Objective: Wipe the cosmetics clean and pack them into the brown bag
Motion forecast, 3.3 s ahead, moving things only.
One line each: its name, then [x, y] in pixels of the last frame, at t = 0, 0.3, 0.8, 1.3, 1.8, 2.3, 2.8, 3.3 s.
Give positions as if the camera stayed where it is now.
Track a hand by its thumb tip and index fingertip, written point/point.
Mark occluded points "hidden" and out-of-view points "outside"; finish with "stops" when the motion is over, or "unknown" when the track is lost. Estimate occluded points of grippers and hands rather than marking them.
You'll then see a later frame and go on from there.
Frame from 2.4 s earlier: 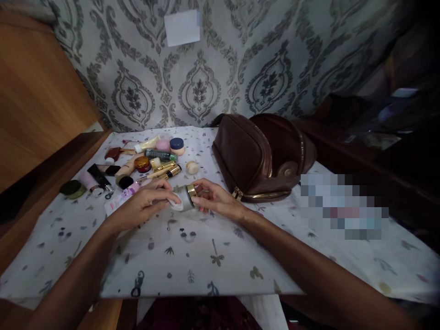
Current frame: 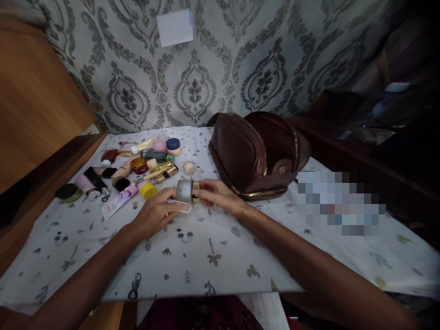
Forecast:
frosted glass jar with gold lid: [187, 191] [188, 190] [188, 190] [189, 190] [192, 188] [196, 189] [195, 196] [194, 193]
white wipe: [183, 207] [182, 205] [183, 200] [184, 198] [187, 205] [178, 202] [178, 201] [173, 198]
left hand: [180, 207]/[189, 207] [181, 208]/[189, 204] [179, 201]/[185, 196] [181, 200]/[185, 195] [181, 205]/[188, 202] [174, 200]/[180, 200] [174, 200]/[179, 199] [176, 198]/[179, 196]
right hand: [189, 191]/[197, 195] [193, 193]/[192, 182] [190, 200]/[189, 185] [193, 192]/[190, 178] [196, 181]/[198, 187] [203, 179]/[201, 188] [196, 184]/[198, 192] [199, 182]/[194, 186]

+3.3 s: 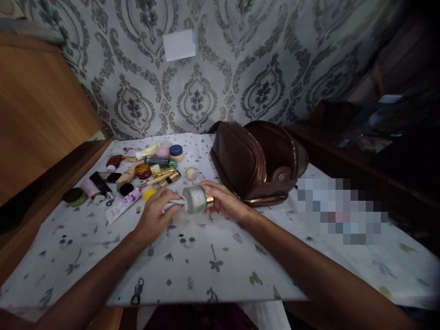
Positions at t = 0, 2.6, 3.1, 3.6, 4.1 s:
right hand: [201, 188]/[196, 191] [274, 141]/[270, 149] [264, 237]/[275, 246] [225, 245]/[230, 247] [186, 206]/[190, 212]

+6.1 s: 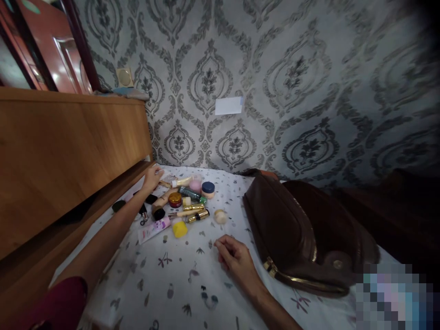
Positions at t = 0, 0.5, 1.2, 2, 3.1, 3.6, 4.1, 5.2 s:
white wipe: [160, 171] [145, 175] [178, 196] [213, 252] [216, 242] [191, 253] [211, 275] [193, 255]
red jar with gold lid: [175, 200] [175, 200] [190, 223] [215, 261] [207, 253] [202, 251] [204, 248] [202, 253]
left hand: [165, 169]/[163, 166] [150, 172]/[147, 173] [179, 203]/[182, 193] [216, 258]/[219, 247] [216, 244]/[217, 252] [197, 250]/[193, 254] [207, 278]/[212, 278] [197, 249]/[197, 250]
right hand: [213, 240]/[217, 252] [211, 240]/[215, 252] [213, 241]/[216, 254] [206, 265]/[206, 232] [203, 270]/[216, 221] [203, 272]/[208, 232] [203, 268]/[207, 249] [199, 275]/[203, 231]

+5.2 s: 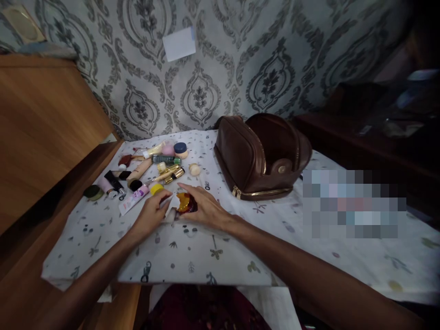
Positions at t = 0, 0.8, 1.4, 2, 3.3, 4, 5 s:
white wipe: [171, 205] [170, 202] [173, 206] [187, 201] [175, 204] [177, 205] [171, 196]
red jar with gold lid: [186, 204] [186, 205] [187, 197] [187, 192] [185, 192] [189, 185] [184, 196]
left hand: [173, 199]/[175, 200] [173, 201]/[175, 196] [173, 203]/[178, 199] [180, 204]/[193, 198] [179, 196]/[183, 192] [181, 199]/[181, 198] [171, 190]/[175, 186]
right hand: [179, 218]/[176, 183] [182, 219]/[174, 194] [183, 203]/[181, 185] [191, 202]/[188, 187] [190, 199]/[187, 185] [190, 192]/[194, 179] [188, 207]/[184, 188]

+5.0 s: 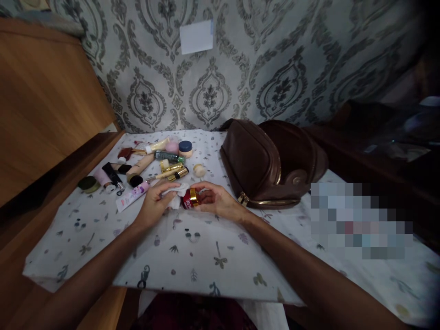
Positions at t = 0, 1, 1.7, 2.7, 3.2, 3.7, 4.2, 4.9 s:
white wipe: [176, 196] [174, 197] [181, 196] [184, 194] [179, 206] [172, 201] [178, 201] [184, 204]
red jar with gold lid: [190, 198] [191, 195] [195, 192] [197, 185] [192, 190] [195, 201] [308, 116] hidden
left hand: [177, 191]/[181, 186] [178, 190]/[181, 184] [175, 194]/[186, 194] [178, 195]/[190, 190] [186, 195]/[187, 189] [180, 192]/[175, 185] [184, 197]/[179, 191] [188, 198]/[182, 193]
right hand: [194, 210]/[190, 190] [197, 204]/[193, 185] [201, 189]/[194, 188] [200, 188]/[201, 181] [197, 198]/[195, 182] [192, 217]/[190, 193] [305, 123]/[313, 109] unknown

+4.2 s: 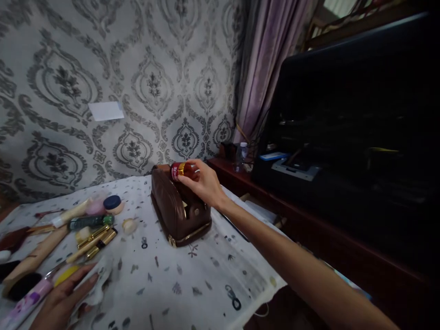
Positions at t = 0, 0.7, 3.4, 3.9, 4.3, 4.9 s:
white wipe: [96, 282] [101, 284] [100, 287] [94, 292] [81, 285] [60, 216]
left hand: [103, 273]/[99, 266] [105, 274]/[101, 268] [101, 277]/[106, 266] [98, 281]/[105, 272] [84, 270]/[94, 260] [67, 211]/[65, 206]

